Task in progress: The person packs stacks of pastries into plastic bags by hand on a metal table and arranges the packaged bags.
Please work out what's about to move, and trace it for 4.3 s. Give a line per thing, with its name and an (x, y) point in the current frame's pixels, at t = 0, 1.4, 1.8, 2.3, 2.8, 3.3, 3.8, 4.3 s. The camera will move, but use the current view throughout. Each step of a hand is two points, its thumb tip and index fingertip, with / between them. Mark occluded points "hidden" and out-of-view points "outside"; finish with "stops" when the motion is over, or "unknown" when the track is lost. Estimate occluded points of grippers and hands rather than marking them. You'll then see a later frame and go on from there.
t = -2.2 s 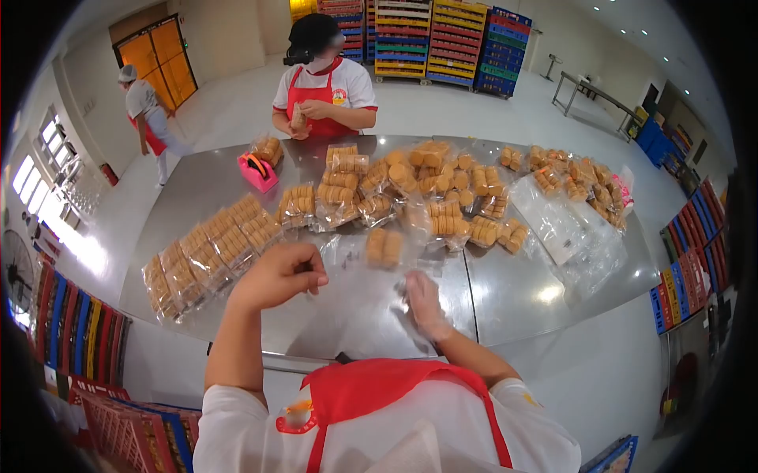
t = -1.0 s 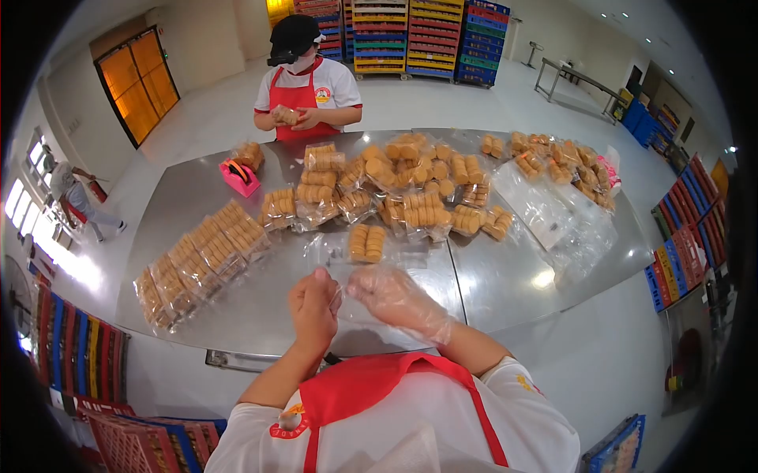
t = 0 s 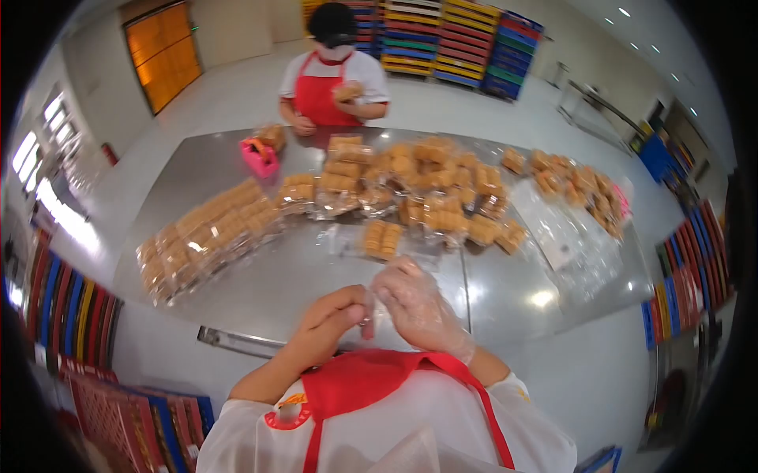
long clear plastic bag: (374, 319) (372, 302) (365, 296) (376, 278) (369, 301) (357, 311) (373, 306) (382, 313)
left hand: (363, 313)/(370, 320) (338, 296)/(347, 290) (335, 299)/(353, 270) (398, 326)/(426, 302) (319, 254)/(320, 246) (315, 265)/(316, 269) (324, 254)/(321, 259) (339, 266)/(336, 270)
right hand: (383, 292)/(378, 287) (372, 279)/(372, 291) (382, 289)/(382, 283) (364, 290)/(355, 272) (342, 319)/(334, 273) (347, 324)/(344, 309) (357, 321)/(355, 279) (353, 318)/(345, 275)

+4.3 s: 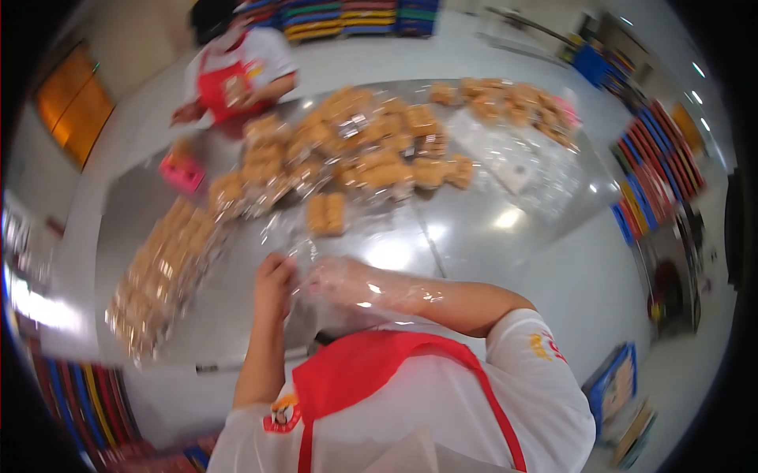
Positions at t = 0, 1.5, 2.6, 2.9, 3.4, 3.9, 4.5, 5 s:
long clear plastic bag: (349, 291) (335, 287) (299, 262) (310, 263) (329, 262) (308, 260) (290, 278) (292, 274)
left hand: (288, 260)/(286, 266) (272, 275)/(273, 267) (231, 279)/(228, 274) (232, 279)/(232, 276) (233, 276)/(233, 274) (236, 278)/(236, 273) (241, 279)/(242, 271) (218, 288)/(211, 281)
right hand: (319, 311)/(295, 270) (312, 299)/(301, 271) (522, 201)/(537, 183) (676, 266)/(698, 212) (670, 334)/(682, 289) (659, 300)/(652, 255) (332, 275)/(316, 269) (409, 235)/(406, 240)

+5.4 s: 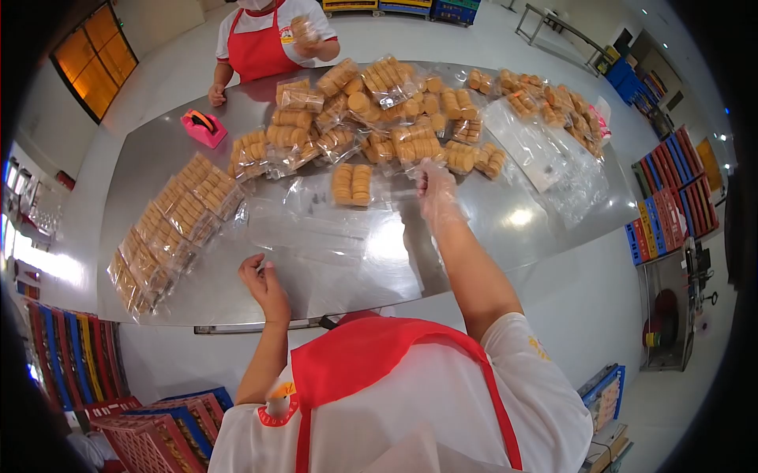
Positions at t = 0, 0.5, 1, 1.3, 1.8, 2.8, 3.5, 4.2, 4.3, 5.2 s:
long clear plastic bag: (326, 236) (326, 236) (326, 236) (326, 236) (326, 236) (326, 236) (307, 234) (304, 197) (304, 188) (331, 205)
wrapped pack of round pastries: (417, 144) (352, 248) (366, 304) (363, 311) (365, 318) (424, 259) (414, 241) (420, 207) (413, 202) (347, 205)
left hand: (268, 265)/(262, 256) (363, 268)/(335, 217) (347, 273)/(349, 272) (340, 284)/(342, 285) (338, 313)/(348, 301) (382, 231)/(382, 215) (367, 233)/(368, 218) (339, 221)/(346, 190) (343, 220)/(356, 183) (403, 252)/(400, 221)
right hand: (427, 154)/(424, 163) (381, 218)/(377, 242) (373, 270)/(368, 267) (368, 277)/(364, 279) (379, 292)/(363, 293) (436, 253)/(414, 238) (425, 243)/(411, 221) (435, 227)/(430, 167) (422, 228)/(420, 160) (362, 212)/(373, 189)

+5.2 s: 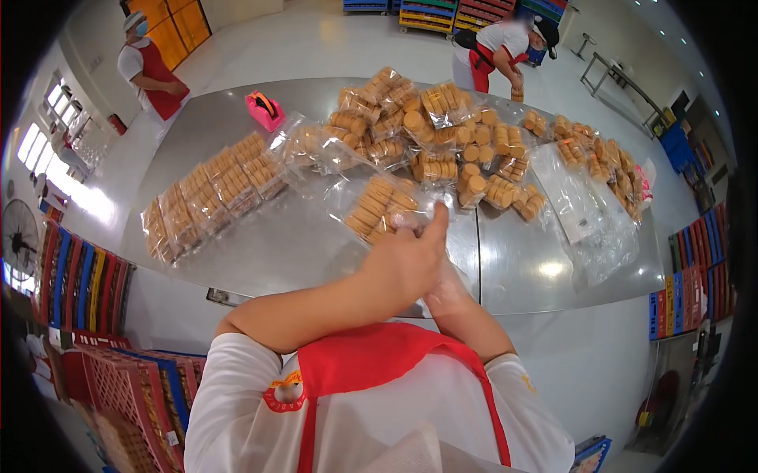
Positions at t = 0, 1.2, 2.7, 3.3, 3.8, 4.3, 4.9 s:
long clear plastic bag: (367, 207) (343, 252) (321, 261) (319, 253) (327, 239) (334, 234) (334, 234)
wrapped pack of round pastries: (381, 209) (332, 241) (313, 250) (307, 236) (309, 214) stops
wrapped pack of round pastries: (395, 194) (395, 194) (395, 194) (395, 194) (395, 194) (392, 194) (431, 265)
left hand: (421, 264)/(426, 235) (345, 275)/(365, 269) (354, 286)/(361, 287) (347, 285)/(354, 286) (362, 290)/(369, 292) (414, 229)/(415, 219) (437, 240)/(435, 240)
right hand: (393, 218)/(409, 200) (332, 252)/(310, 226) (314, 265)/(293, 257) (333, 259)/(316, 248) (313, 239)/(314, 238) (462, 278)/(455, 275) (473, 269)/(467, 254)

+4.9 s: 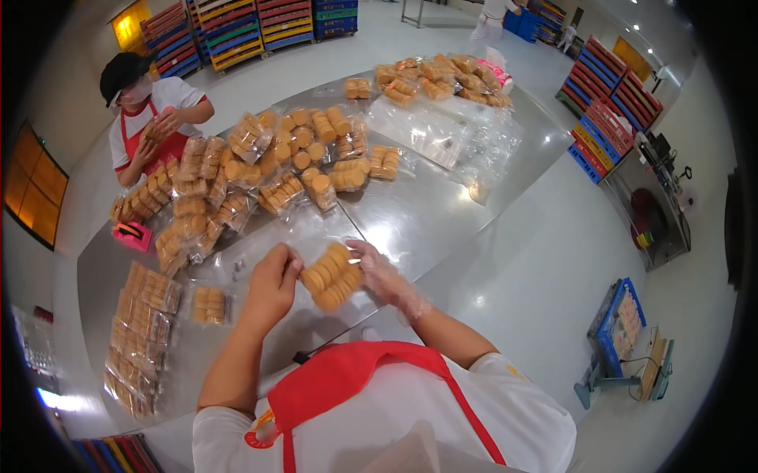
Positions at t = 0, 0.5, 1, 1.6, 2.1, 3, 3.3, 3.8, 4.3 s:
wrapped pack of round pastries: (332, 277) (319, 336) (300, 348) (299, 343) (299, 348) (299, 355) (295, 351) (308, 323) (320, 299)
left hand: (296, 266)/(294, 267) (274, 318)/(280, 321) (237, 332)/(239, 328) (251, 324)/(249, 322) (262, 334)/(265, 331) (274, 364)/(276, 352) (276, 350)/(276, 338) (275, 325)/(271, 315) (269, 324)/(263, 307)
right hand: (355, 262)/(346, 250) (290, 300)/(293, 309) (268, 310)/(269, 321) (271, 305)/(274, 318) (272, 320)/(270, 325) (298, 335)/(285, 340) (301, 359)/(268, 323) (297, 325)/(285, 299) (323, 293)/(304, 279)

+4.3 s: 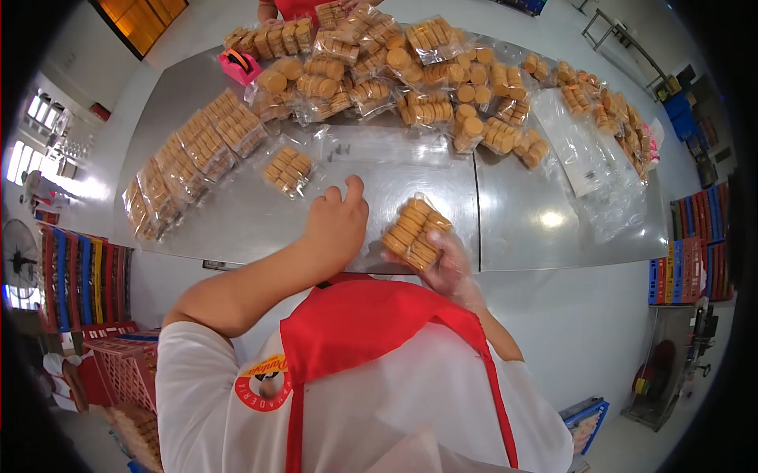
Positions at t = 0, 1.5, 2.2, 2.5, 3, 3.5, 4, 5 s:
long clear plastic bag: (310, 187) (324, 211) (300, 194) (305, 205) (297, 192) (293, 192) (322, 189) (332, 185)
wrapped pack of round pastries: (288, 170) (301, 189) (277, 160) (279, 173) (271, 160) (263, 161) (297, 170) (326, 184)
wrapped pack of round pastries: (417, 234) (314, 202) (285, 170) (284, 183) (278, 170) (275, 172) (310, 181) (330, 199)
left hand: (347, 225)/(352, 205) (388, 266)/(396, 230) (370, 253)/(379, 231) (269, 210)/(267, 205) (321, 230)/(322, 239) (280, 227)/(279, 220) (283, 188)/(285, 179) (344, 222)/(340, 203)
right hand: (430, 232)/(413, 204) (352, 209)/(351, 206) (308, 168)/(303, 175) (305, 220)/(308, 217) (285, 197)/(293, 196) (362, 238)/(367, 237) (439, 208)/(441, 216) (362, 202)/(365, 172)

